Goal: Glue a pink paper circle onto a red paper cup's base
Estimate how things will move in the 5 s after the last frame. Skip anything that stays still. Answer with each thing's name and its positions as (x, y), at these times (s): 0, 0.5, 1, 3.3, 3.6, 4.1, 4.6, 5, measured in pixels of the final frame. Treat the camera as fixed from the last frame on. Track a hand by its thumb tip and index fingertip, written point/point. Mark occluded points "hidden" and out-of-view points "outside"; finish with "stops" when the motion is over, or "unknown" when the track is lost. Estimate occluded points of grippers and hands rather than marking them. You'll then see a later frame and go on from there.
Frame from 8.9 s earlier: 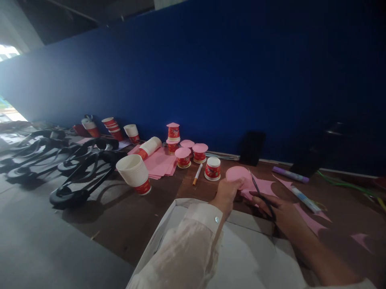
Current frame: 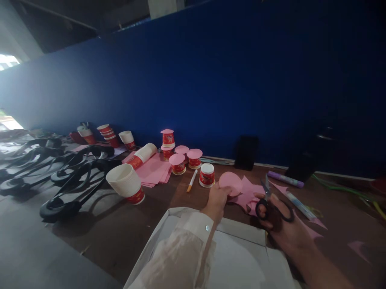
pink paper circle: (230, 183) (233, 183) hidden (236, 168) (239, 168) (241, 168) stops
black-handled scissors: (270, 202) (269, 202) (265, 200) (250, 204) stops
right hand: (267, 195)/(259, 196) (265, 195)/(259, 196) (255, 203)/(250, 196) (242, 206)/(240, 204) (243, 209)/(240, 203) stops

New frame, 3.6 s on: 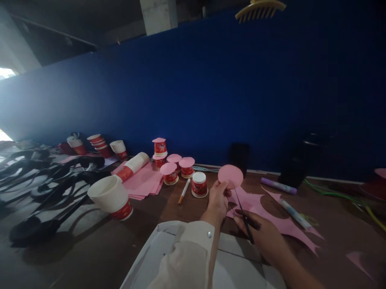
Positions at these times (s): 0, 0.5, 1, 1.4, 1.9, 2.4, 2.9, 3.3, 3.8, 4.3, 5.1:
pink paper circle: (230, 176) (233, 176) (232, 177) (234, 178) (237, 179) (240, 183) (240, 182) (241, 183) (241, 183) (240, 183) (236, 183)
left hand: (230, 180)/(225, 183) (233, 180)/(227, 184) (232, 181)/(227, 185) (235, 182)/(230, 185) (238, 184)/(233, 187) (242, 186)/(237, 189) (242, 187)/(238, 189) (242, 187)/(238, 188) (243, 187)/(238, 187) (241, 184)/(235, 190) (241, 183)/(234, 190)
right hand: (236, 220)/(233, 214) (235, 219)/(233, 212) (236, 219)/(233, 213) (236, 219)/(233, 211) (236, 217)/(234, 211) (238, 211)/(235, 211) (237, 214)/(235, 211) stops

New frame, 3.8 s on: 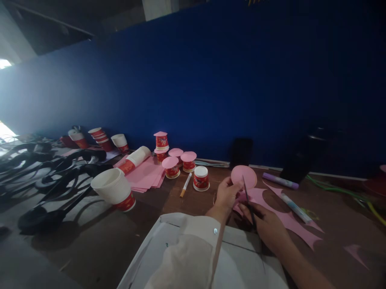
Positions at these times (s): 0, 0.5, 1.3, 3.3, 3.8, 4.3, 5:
pink paper circle: (244, 177) (242, 177) (238, 177) (228, 174) stops
black-handled scissors: (249, 202) (248, 203) (250, 206) hidden (268, 204) hidden hidden
pink paper sheet with cutouts: (262, 201) (262, 201) (262, 201) (262, 201) (262, 201) (262, 201) (247, 195)
left hand: (245, 181)/(240, 181) (243, 178)/(237, 184) (243, 177)/(237, 184) (227, 177)/(226, 182) stops

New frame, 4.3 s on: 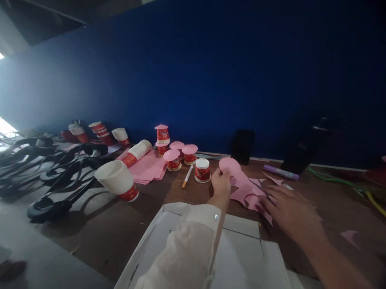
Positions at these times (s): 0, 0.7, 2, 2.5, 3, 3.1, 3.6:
pink paper sheet with cutouts: (251, 193) (249, 185) (249, 191) stops
blue and white glue tube: (288, 187) (288, 187) hidden hidden (296, 186) (288, 190) (260, 209)
small pointed pink paper scrap: (277, 181) (277, 181) (277, 181) (277, 181) (285, 157) (278, 160) (313, 216)
left hand: (229, 169)/(228, 174) (230, 170)/(228, 174) (227, 194)/(223, 180) (231, 194)/(226, 189) (235, 188)/(237, 186) (236, 189)/(239, 185) (227, 193)/(228, 185)

